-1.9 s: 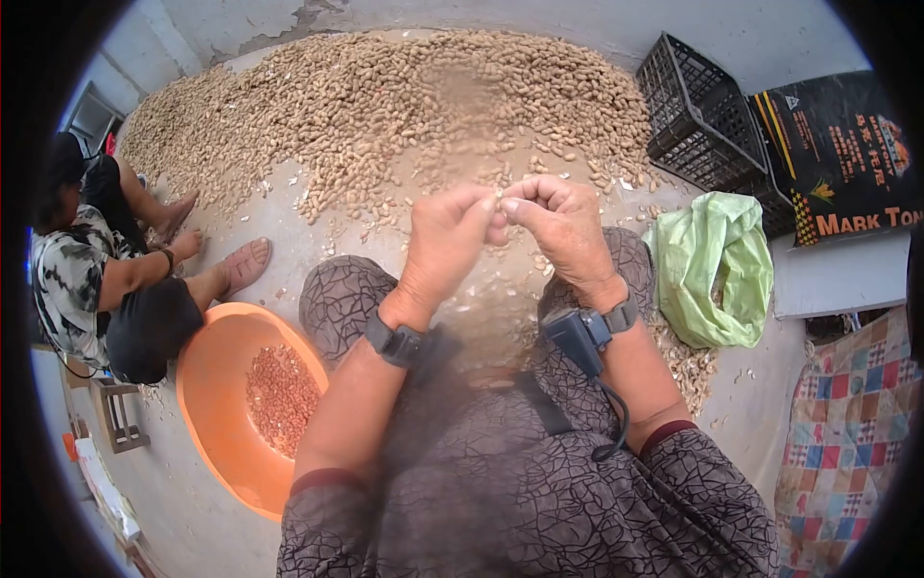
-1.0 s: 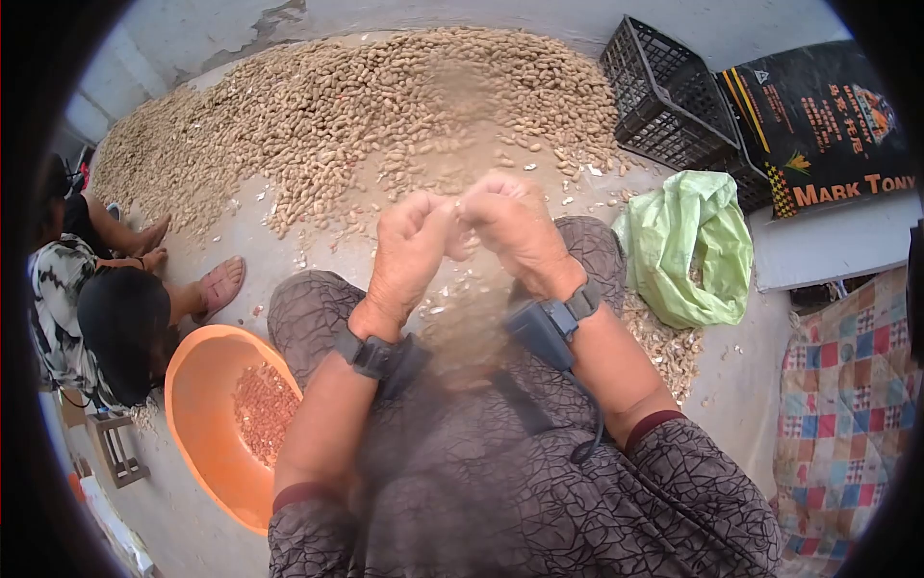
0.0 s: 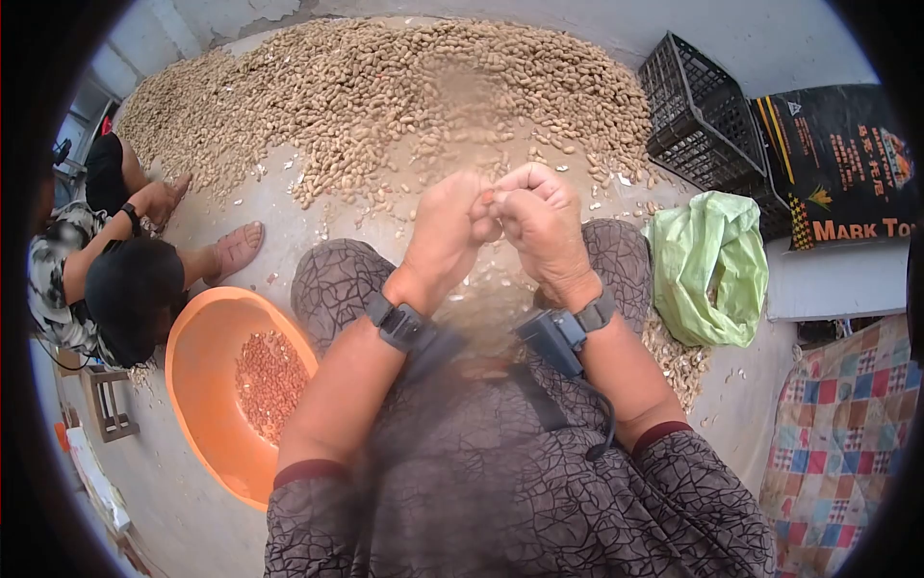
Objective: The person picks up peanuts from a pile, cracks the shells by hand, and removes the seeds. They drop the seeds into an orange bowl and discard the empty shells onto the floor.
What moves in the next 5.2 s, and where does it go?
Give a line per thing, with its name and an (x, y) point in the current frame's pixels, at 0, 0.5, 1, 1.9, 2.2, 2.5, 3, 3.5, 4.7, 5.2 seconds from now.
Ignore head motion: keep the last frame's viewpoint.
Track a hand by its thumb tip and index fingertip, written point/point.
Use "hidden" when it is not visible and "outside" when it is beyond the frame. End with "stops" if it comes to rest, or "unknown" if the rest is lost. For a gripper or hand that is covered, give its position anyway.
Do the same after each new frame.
left hand: (476, 186)/(484, 192) (486, 200)/(501, 204) (482, 205)/(493, 209) (456, 231)/(485, 239) (450, 253)/(479, 252) (432, 274)/(461, 265) (413, 260)/(436, 258) (447, 248)/(483, 284) (405, 239)/(413, 232) (424, 242)/(431, 236)
right hand: (500, 194)/(500, 190) (515, 193)/(513, 192) (498, 198)/(498, 207) (455, 225)/(471, 236) (448, 235)/(462, 245) (425, 268)/(442, 275) (416, 262)/(439, 268) (449, 263)/(452, 299) (482, 240)/(486, 239) (486, 244)/(489, 247)

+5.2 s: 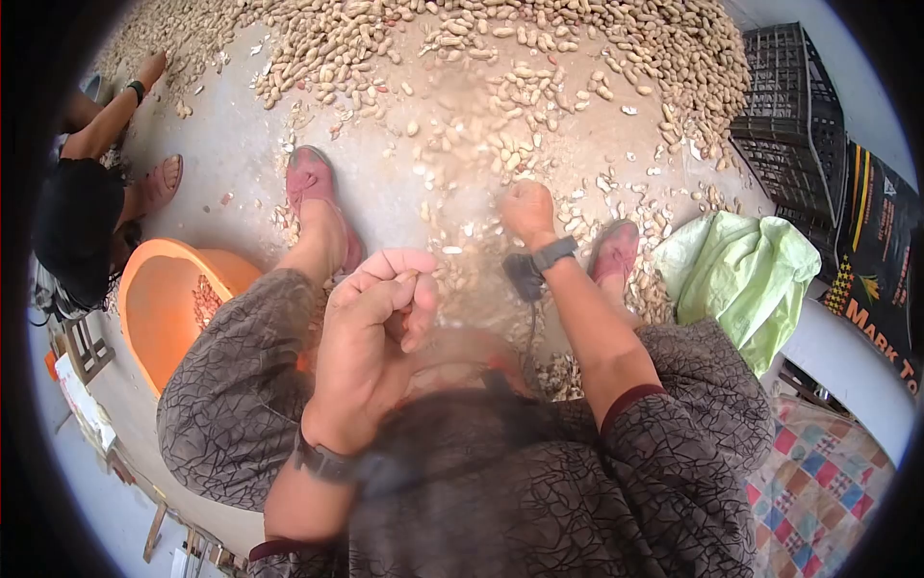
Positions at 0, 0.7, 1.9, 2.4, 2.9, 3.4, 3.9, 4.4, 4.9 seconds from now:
left hand: (410, 278)/(424, 263) (415, 275)/(426, 261) (431, 289)/(443, 273) (393, 262)/(413, 257) (409, 264)/(429, 276) (419, 269)/(437, 282) (164, 293)/(202, 322) (160, 308)/(195, 345) (152, 302)/(191, 342)
right hand: (508, 195)/(510, 199) (509, 200)/(513, 200) (517, 217)/(516, 212) (440, 223)/(445, 217) (550, 197)/(551, 190) (544, 231)/(550, 226) (456, 231)/(452, 220) (475, 298)/(461, 288) (502, 170)/(500, 165)

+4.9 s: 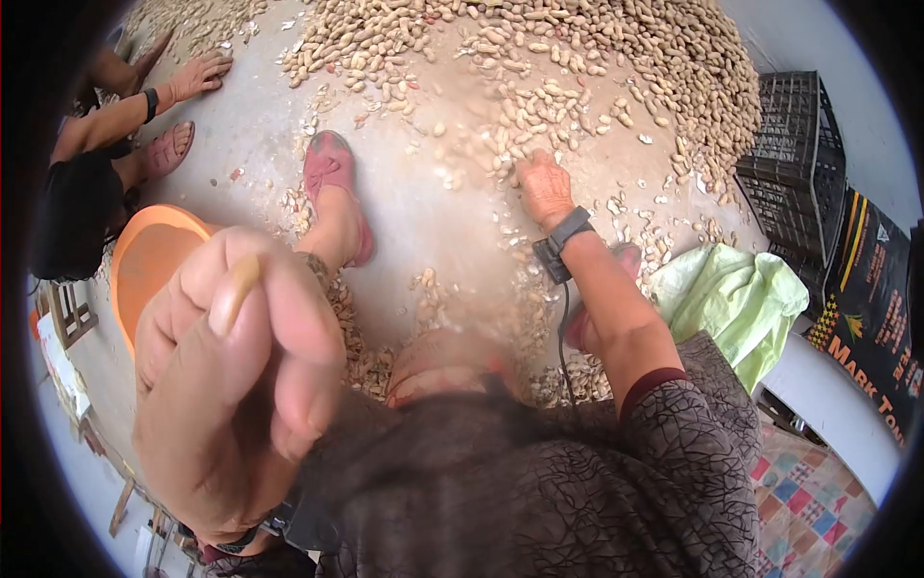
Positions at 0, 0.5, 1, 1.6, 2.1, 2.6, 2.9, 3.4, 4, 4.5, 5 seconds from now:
peanut pod: hidden hidden hidden hidden hidden hidden (570, 179) (700, 517) hidden hidden hidden
handful of peanuts: hidden hidden (553, 176) (569, 180) (561, 194) (553, 207) (586, 237) hidden hidden hidden hidden
left hand: (238, 273)/(275, 328) (246, 310)/(284, 363) (256, 300)/(295, 350) (241, 326)/(272, 363) (277, 312)/(300, 354) (261, 352)/(352, 381) (405, 381)/(485, 346) (638, 515)/(655, 480) (764, 474)/(796, 408) (782, 421)/(799, 370) (822, 372)/(809, 346)
right hand: (524, 182)/(523, 178) (541, 182)/(544, 168) (555, 161)/(549, 163) (584, 166)/(570, 165) (535, 208)/(543, 201) (548, 186)/(542, 190) (578, 190)/(565, 161) (680, 574)/(706, 519) (760, 425)/(729, 305) (843, 427)/(775, 369) (834, 323)/(765, 345)

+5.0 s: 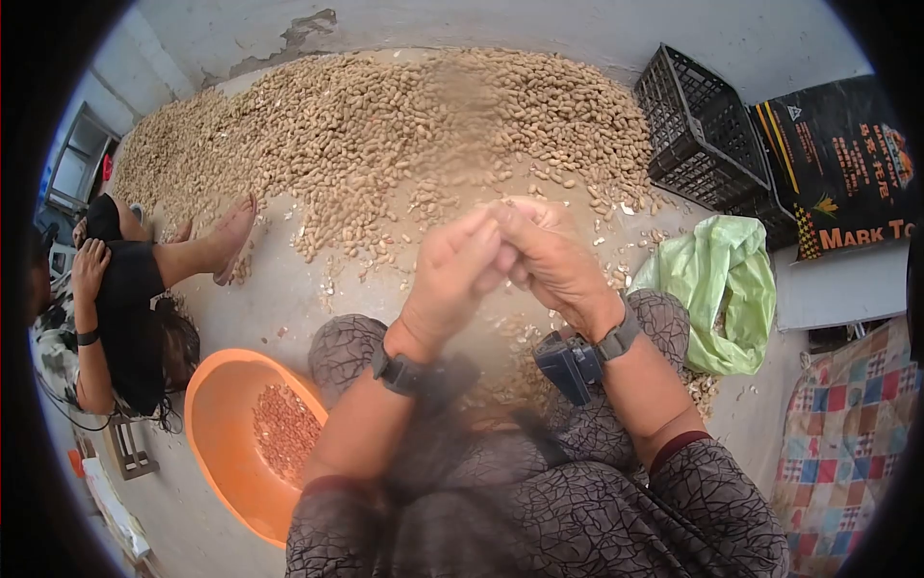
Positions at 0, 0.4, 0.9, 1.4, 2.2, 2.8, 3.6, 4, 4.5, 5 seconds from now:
peanut pod: hidden (480, 219) (480, 230) (479, 241) (503, 223) (483, 244) (468, 227) (488, 214) (481, 231) (470, 244)
left hand: (498, 225)/(526, 225) (475, 224)/(497, 203) (461, 224)/(482, 209) (451, 222)/(472, 204) (497, 228)/(502, 235) (474, 226)/(480, 239) (461, 219)/(482, 241) (479, 211)/(500, 227) (478, 236)/(502, 241) (468, 256)/(489, 251)
right hand: (496, 208)/(492, 241) (494, 212)/(489, 227) (475, 218)/(469, 233) (493, 226)/(483, 248) (508, 223)/(510, 237) (494, 240)/(493, 245) (475, 240)/(489, 242) (490, 221)/(500, 223) (487, 233)/(491, 242) (476, 244)/(480, 250)

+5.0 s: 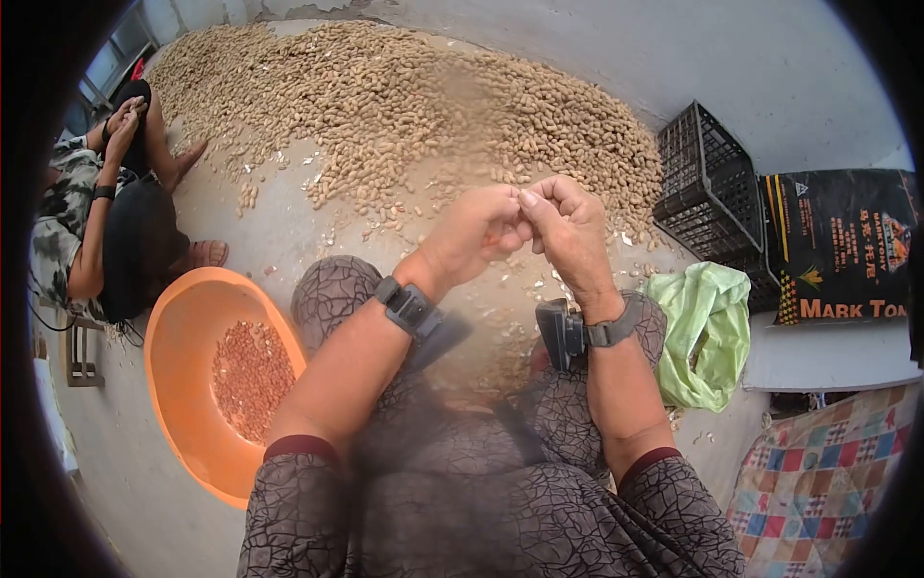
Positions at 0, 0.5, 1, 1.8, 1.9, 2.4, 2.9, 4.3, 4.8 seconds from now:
peanut pod: (520, 197) (525, 212) (542, 198) (547, 190) (549, 188) (546, 202) hidden hidden hidden
left hand: (515, 206)/(534, 207) (520, 209)/(539, 212) (538, 207)/(542, 212) (546, 191)/(544, 207) (545, 190)/(546, 211) (534, 187)/(540, 211) (540, 204)/(537, 227) (549, 227)/(553, 249) (543, 260)/(545, 245)
right hand: (525, 197)/(525, 205) (534, 203)/(530, 213) (560, 180)/(552, 196) (556, 183)/(551, 196) (557, 184)/(551, 197) (563, 196)/(559, 209) (557, 206)/(555, 226) (577, 190)/(551, 229) (549, 187)/(521, 232)

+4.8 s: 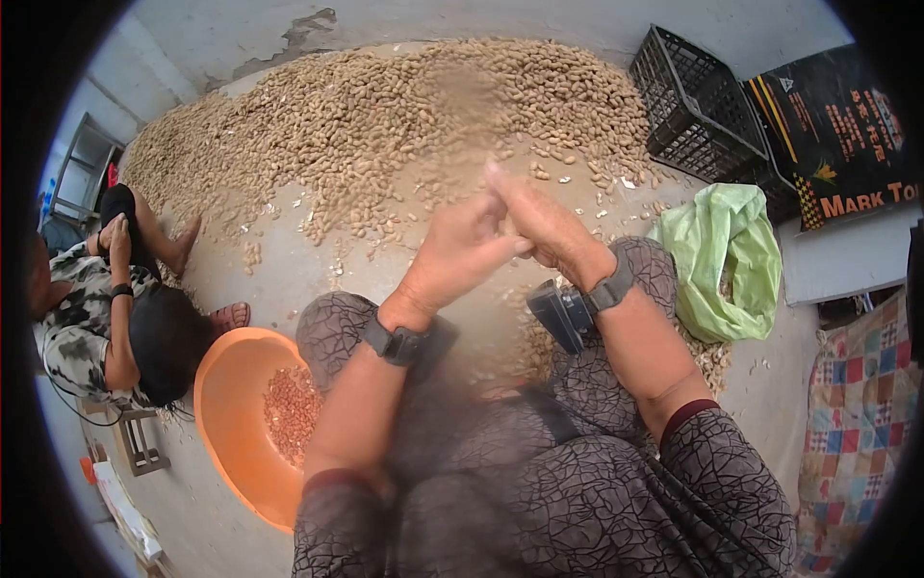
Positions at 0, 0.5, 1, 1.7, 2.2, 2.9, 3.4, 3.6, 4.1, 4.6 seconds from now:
peanut pod: hidden (466, 190) (454, 188) (482, 171) hidden hidden (485, 153) (489, 157) (485, 150) (481, 145)
left hand: (513, 236)/(513, 219) (452, 189)/(486, 193) (436, 182)/(471, 185) (480, 175)/(509, 159) (483, 172)/(514, 189) (476, 148)/(504, 148) (482, 154)/(509, 157) (503, 147)/(521, 155) (467, 136)/(506, 140) (470, 145)/(500, 148)
right hand: (492, 161)/(484, 214) (490, 178)/(489, 197) (509, 151)/(488, 164) (473, 174)/(462, 188) (483, 167)/(475, 189) (468, 161)/(460, 142) (482, 154)/(461, 164) (483, 160)/(461, 166) (478, 136)/(463, 155) (470, 148)/(463, 164)

